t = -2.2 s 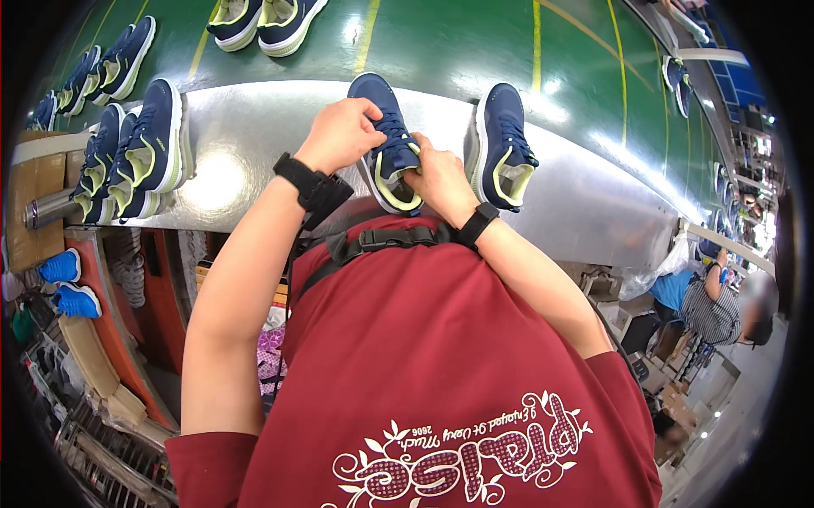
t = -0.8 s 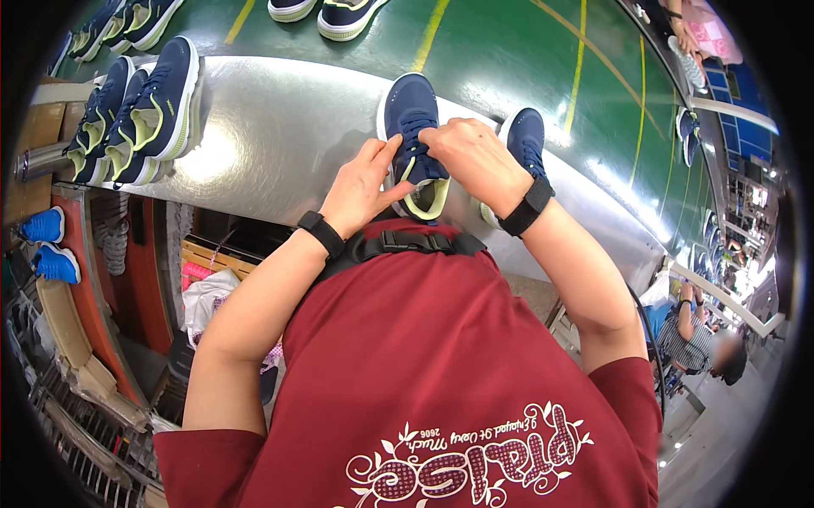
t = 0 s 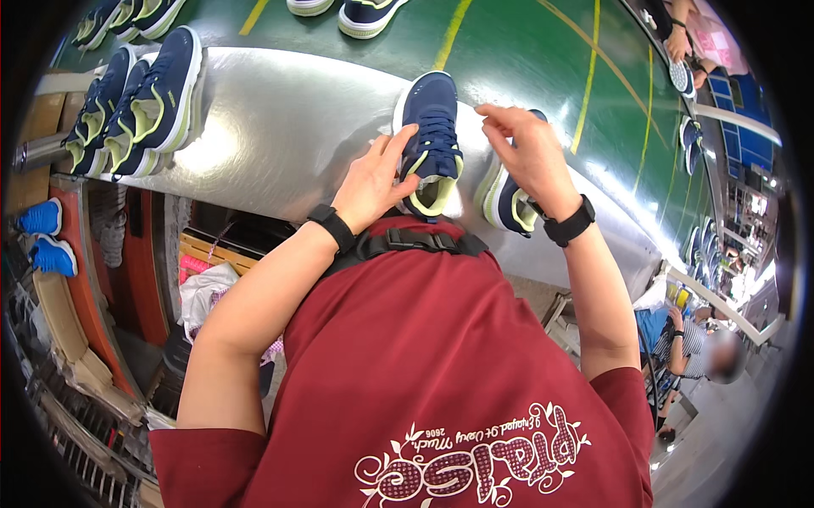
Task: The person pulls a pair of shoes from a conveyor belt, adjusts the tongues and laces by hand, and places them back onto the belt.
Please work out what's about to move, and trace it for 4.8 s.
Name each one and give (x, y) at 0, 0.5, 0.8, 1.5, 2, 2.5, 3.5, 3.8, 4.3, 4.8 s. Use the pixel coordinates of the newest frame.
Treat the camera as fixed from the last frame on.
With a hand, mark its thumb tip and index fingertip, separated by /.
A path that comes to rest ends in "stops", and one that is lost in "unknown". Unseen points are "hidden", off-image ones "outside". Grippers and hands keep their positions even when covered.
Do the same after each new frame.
navy sneaker with lime lining: (430, 142) (426, 143) (429, 142) (427, 146) (422, 146) (418, 147) (458, 136) (536, 81) (560, 14) (560, 14)
navy sneaker with lime lining: (514, 180) (514, 180) (514, 180) (514, 180) (514, 180) (514, 180) (559, 167) (620, 115) (622, 62) (622, 62)
left hand: (413, 178)/(416, 134) (409, 176)/(428, 131) (411, 180)/(412, 118) (413, 184)/(423, 124) (410, 129)/(410, 119) (414, 127)/(409, 123) (440, 171)/(437, 125) (414, 176)/(395, 129) (413, 184)/(392, 135) (414, 169)/(401, 122)
right hand: (490, 134)/(480, 114) (465, 144)/(457, 129) (468, 140)/(464, 127) (470, 152)/(461, 127) (442, 192)/(463, 138) (434, 189)/(458, 149) (480, 211)/(498, 182) (556, 133)/(573, 118) (566, 79)/(574, 63) outside

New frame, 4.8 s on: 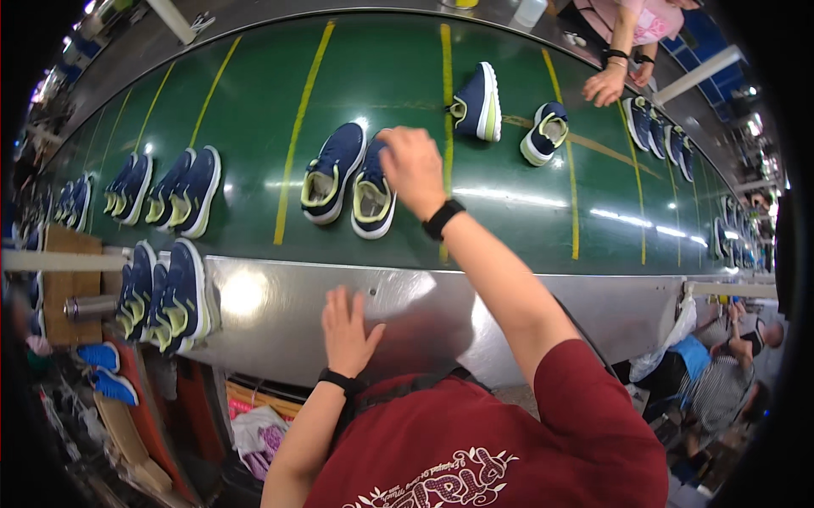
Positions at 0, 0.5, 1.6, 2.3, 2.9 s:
navy sneaker with lime lining: (478, 104) (516, 98) (614, 59) stops
navy sneaker with lime lining: (333, 173) (333, 173) (402, 218) (511, 298) (521, 297)
navy sneaker with lime lining: (375, 188) (375, 188) (441, 221) (549, 301) (552, 321)
navy sneaker with lime lining: (170, 187) (170, 187) (170, 187) (175, 191) (254, 250)
navy sneaker with lime lining: (197, 192) (197, 192) (197, 192) (208, 192) (291, 241)
left hand: (381, 328)/(359, 293) (369, 327)/(349, 296) (367, 316)/(353, 288) (213, 232)/(200, 208) (315, 271)/(297, 259)
right hand: (391, 154)/(387, 138) (517, 123)/(526, 110) (413, 262)/(430, 235) (510, 351)/(525, 328) (412, 314)/(417, 292)

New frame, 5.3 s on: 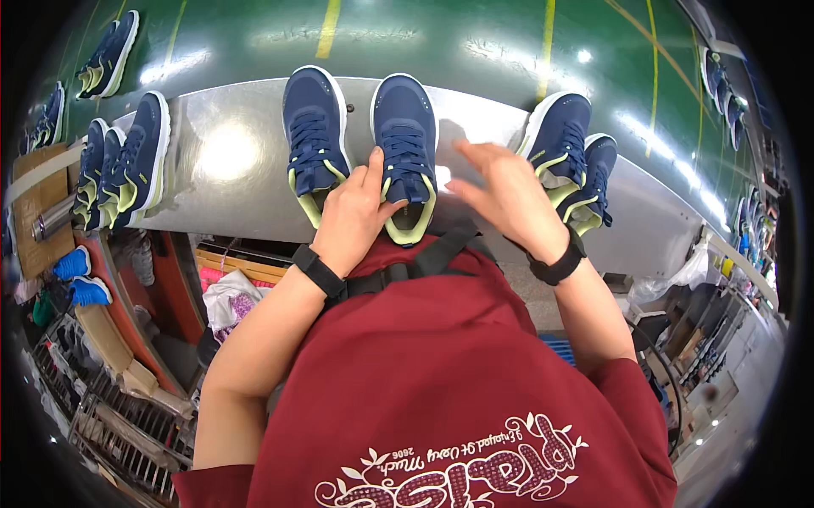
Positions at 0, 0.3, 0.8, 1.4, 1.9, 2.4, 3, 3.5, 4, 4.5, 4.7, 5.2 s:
left hand: (396, 203)/(380, 148) (385, 196)/(375, 151) (380, 175)/(384, 158) (366, 169)/(374, 140) (398, 194)/(401, 161) (386, 190)/(383, 161) (381, 169)/(383, 152) (368, 170)/(383, 146) (400, 190)/(380, 133) (397, 195)/(386, 133) (378, 169)/(375, 132) (386, 156)/(396, 135)
right hand: (448, 181)/(454, 132) (420, 207)/(442, 148) (422, 206)/(442, 147) (417, 202)/(435, 148) (424, 198)/(440, 143) (425, 196)/(443, 149) (422, 193)/(442, 143) (424, 194)/(436, 152) (431, 154)/(430, 140) (437, 151)/(430, 123) (450, 175)/(454, 132) (425, 198)/(442, 152)

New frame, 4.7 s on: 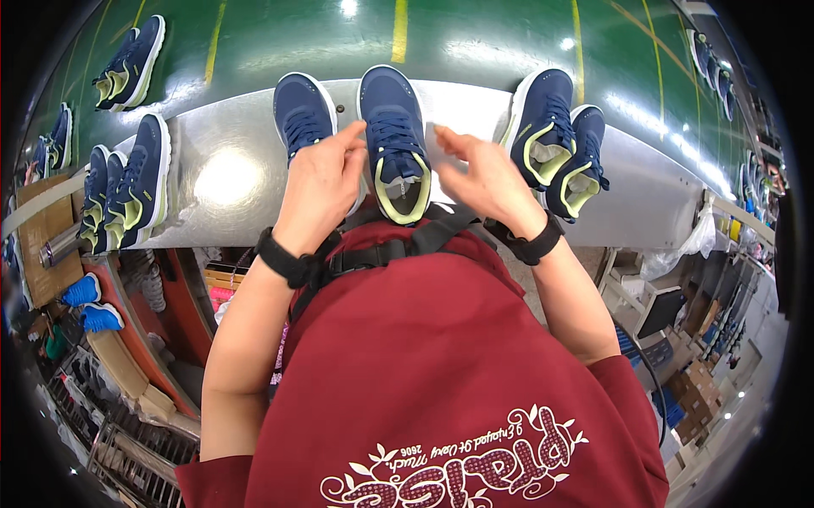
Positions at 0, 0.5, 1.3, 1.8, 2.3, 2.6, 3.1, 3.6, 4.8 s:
navy sneaker with lime lining: (305, 127) (305, 127) (305, 127) (313, 147) (311, 144) (310, 142) (308, 148) (316, 145) (321, 143)
navy sneaker with lime lining: (394, 144) (396, 143) (416, 123) stops
left hand: (372, 161)/(365, 127) (378, 149)/(386, 128) (288, 198)/(279, 180) (295, 161)/(295, 145) (297, 163)/(296, 144) (285, 163)/(285, 141) (307, 188)/(290, 149) (313, 186)/(296, 152) (298, 141)/(296, 125)
right hand: (442, 161)/(441, 119) (422, 189)/(433, 143) (442, 164)/(456, 124) (347, 190)/(358, 144) (365, 172)/(362, 130) (362, 169)/(359, 132) (394, 194)/(393, 168) (343, 135)/(338, 120) (359, 175)/(369, 133)

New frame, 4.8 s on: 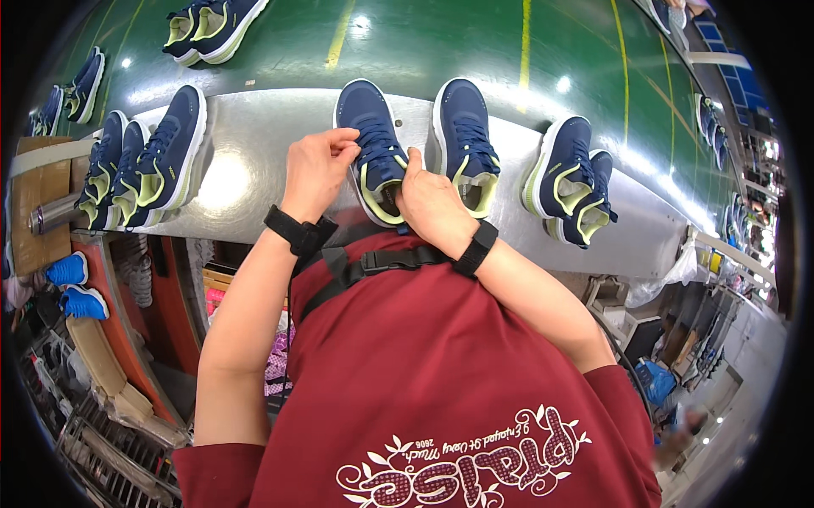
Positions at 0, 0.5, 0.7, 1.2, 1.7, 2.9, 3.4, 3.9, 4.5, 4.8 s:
navy sneaker with lime lining: (373, 152) (374, 152) (370, 154) (379, 155) (377, 168) (377, 159) (378, 161) (398, 144) outside outside
navy sneaker with lime lining: (467, 146) (467, 146) (463, 142) (462, 140) (458, 139) (454, 130) (453, 132) (460, 114) outside outside
navy sneaker with lime lining: (195, 30) (195, 30) (195, 30) (195, 30) (195, 30) (195, 30) (195, 30) (195, 30) (195, 30) outside
navy sneaker with lime lining: (229, 28) (229, 28) (229, 28) (229, 28) (229, 28) (229, 28) (229, 28) (229, 28) (229, 28) outside
left hand: (354, 146)/(352, 131) (339, 147)/(343, 124) (324, 157)/(326, 135) (345, 152)/(347, 127) (380, 132)/(388, 130) (359, 152)/(370, 132) (352, 144)/(353, 129) (331, 139)/(332, 124) (276, 64)/(273, 21) (286, 61)/(276, 40)
right hand: (405, 189)/(418, 151) (408, 194)/(419, 164) (452, 211)/(453, 179) (416, 230)/(406, 189) (412, 227)/(404, 194) (419, 230)/(409, 196) (420, 232)/(411, 198) (427, 212)/(430, 179) (511, 5)/outside (482, 13)/outside

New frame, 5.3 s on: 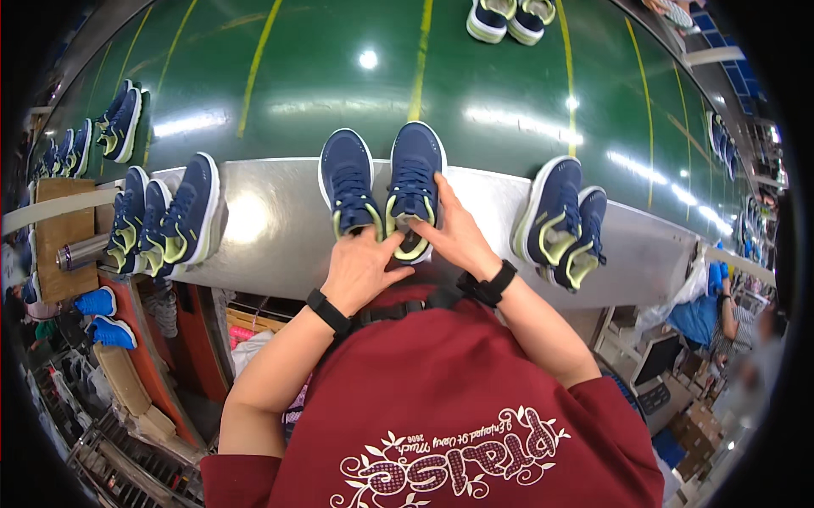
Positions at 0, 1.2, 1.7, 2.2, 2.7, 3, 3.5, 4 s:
navy sneaker with lime lining: (348, 188) (392, 230) stops
navy sneaker with lime lining: (415, 190) (441, 244) (440, 242) (449, 243) (447, 243) (440, 242) (444, 246) (434, 237)
left hand: (408, 267)/(399, 236) (411, 262)/(412, 227) (409, 222)/(412, 209) (408, 225)/(415, 211) (396, 235)/(406, 217) (406, 241)/(407, 226) (402, 242)/(413, 222) (395, 254)/(405, 226)
right hand: (418, 217)/(442, 173) (439, 265)/(454, 224) (441, 262)/(456, 217) (437, 261)/(454, 217) stops

